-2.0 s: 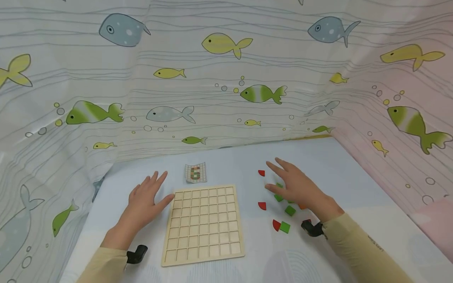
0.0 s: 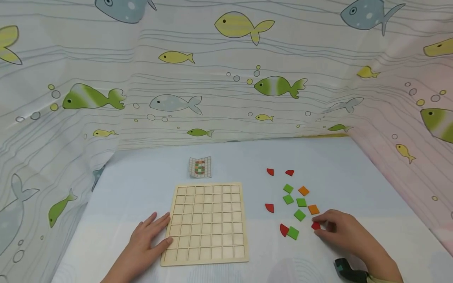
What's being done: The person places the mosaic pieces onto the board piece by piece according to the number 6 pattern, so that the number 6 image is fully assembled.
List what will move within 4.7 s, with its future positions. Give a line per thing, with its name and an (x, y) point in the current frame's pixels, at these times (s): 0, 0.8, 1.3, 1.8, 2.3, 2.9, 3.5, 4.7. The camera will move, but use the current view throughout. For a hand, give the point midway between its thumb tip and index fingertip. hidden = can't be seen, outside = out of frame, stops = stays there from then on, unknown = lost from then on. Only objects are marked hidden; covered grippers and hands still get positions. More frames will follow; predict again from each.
red quarter-circle tile: (316, 226) (312, 223) (289, 209) (250, 197) (226, 195) (217, 198) stops
right hand: (310, 230) (306, 226) (284, 215) (245, 200) (221, 197) (211, 203) (211, 204) (260, 203)

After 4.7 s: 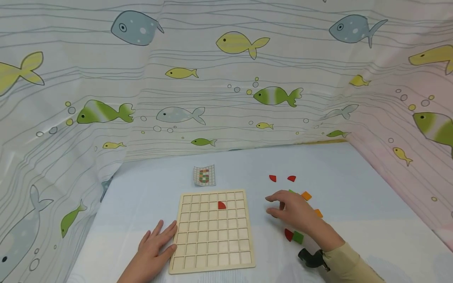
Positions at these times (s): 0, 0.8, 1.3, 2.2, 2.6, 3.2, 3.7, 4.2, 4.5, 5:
orange square tile: (319, 213) (319, 213) (319, 213) (317, 213) (317, 214) (313, 211) (294, 205) (270, 196) (258, 196) (238, 196)
right hand: (263, 207) (295, 208) (310, 208) (312, 216) (314, 218) (310, 215) (290, 210) (266, 201) (253, 199) (234, 199)

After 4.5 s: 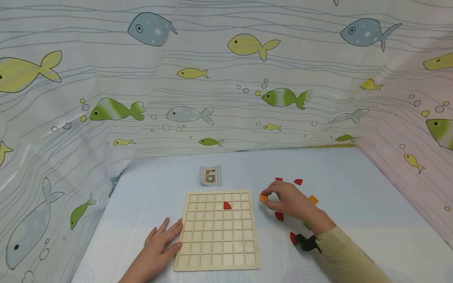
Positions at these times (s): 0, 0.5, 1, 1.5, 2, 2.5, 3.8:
orange square tile: (264, 197) (244, 197) (230, 200) (222, 203) (218, 206) stops
right hand: (259, 201) (240, 200) (225, 202) (215, 206) (213, 208) (212, 208) (241, 200)

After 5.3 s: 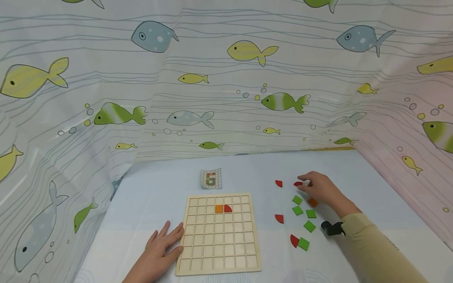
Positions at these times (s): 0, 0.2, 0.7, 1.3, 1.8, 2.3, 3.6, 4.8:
red quarter-circle tile: (298, 184) (298, 184) (298, 184) (293, 187) (278, 187) (255, 190) (213, 203) (210, 210)
right hand: (294, 185) (296, 185) (295, 187) (290, 189) (275, 189) (252, 192) (209, 207) (204, 214)

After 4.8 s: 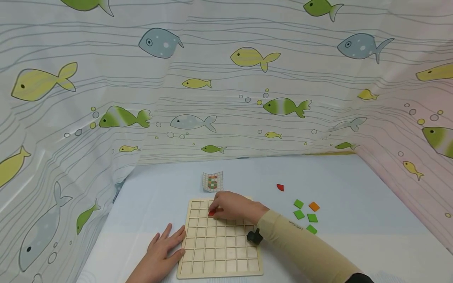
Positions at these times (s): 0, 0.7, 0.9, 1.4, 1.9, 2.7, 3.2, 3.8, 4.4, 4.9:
green square tile: (312, 229) (312, 229) (312, 229) (312, 229) (312, 229) (313, 228) (313, 228) (313, 228) (301, 221) (280, 215)
right hand: (207, 217) (230, 207) (242, 207) (270, 211) (293, 214) (304, 230) (307, 231) (309, 233) (297, 227) (276, 220)

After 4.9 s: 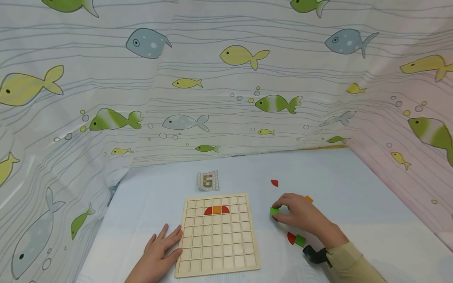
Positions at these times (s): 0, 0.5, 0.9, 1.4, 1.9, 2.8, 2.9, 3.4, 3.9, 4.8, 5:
green square tile: (275, 211) (252, 210) (233, 209) (217, 213) (209, 219) stops
right hand: (271, 215) (247, 213) (228, 213) (212, 217) (205, 223) (201, 225) (202, 225) (203, 224) (210, 221) (229, 219) (233, 219)

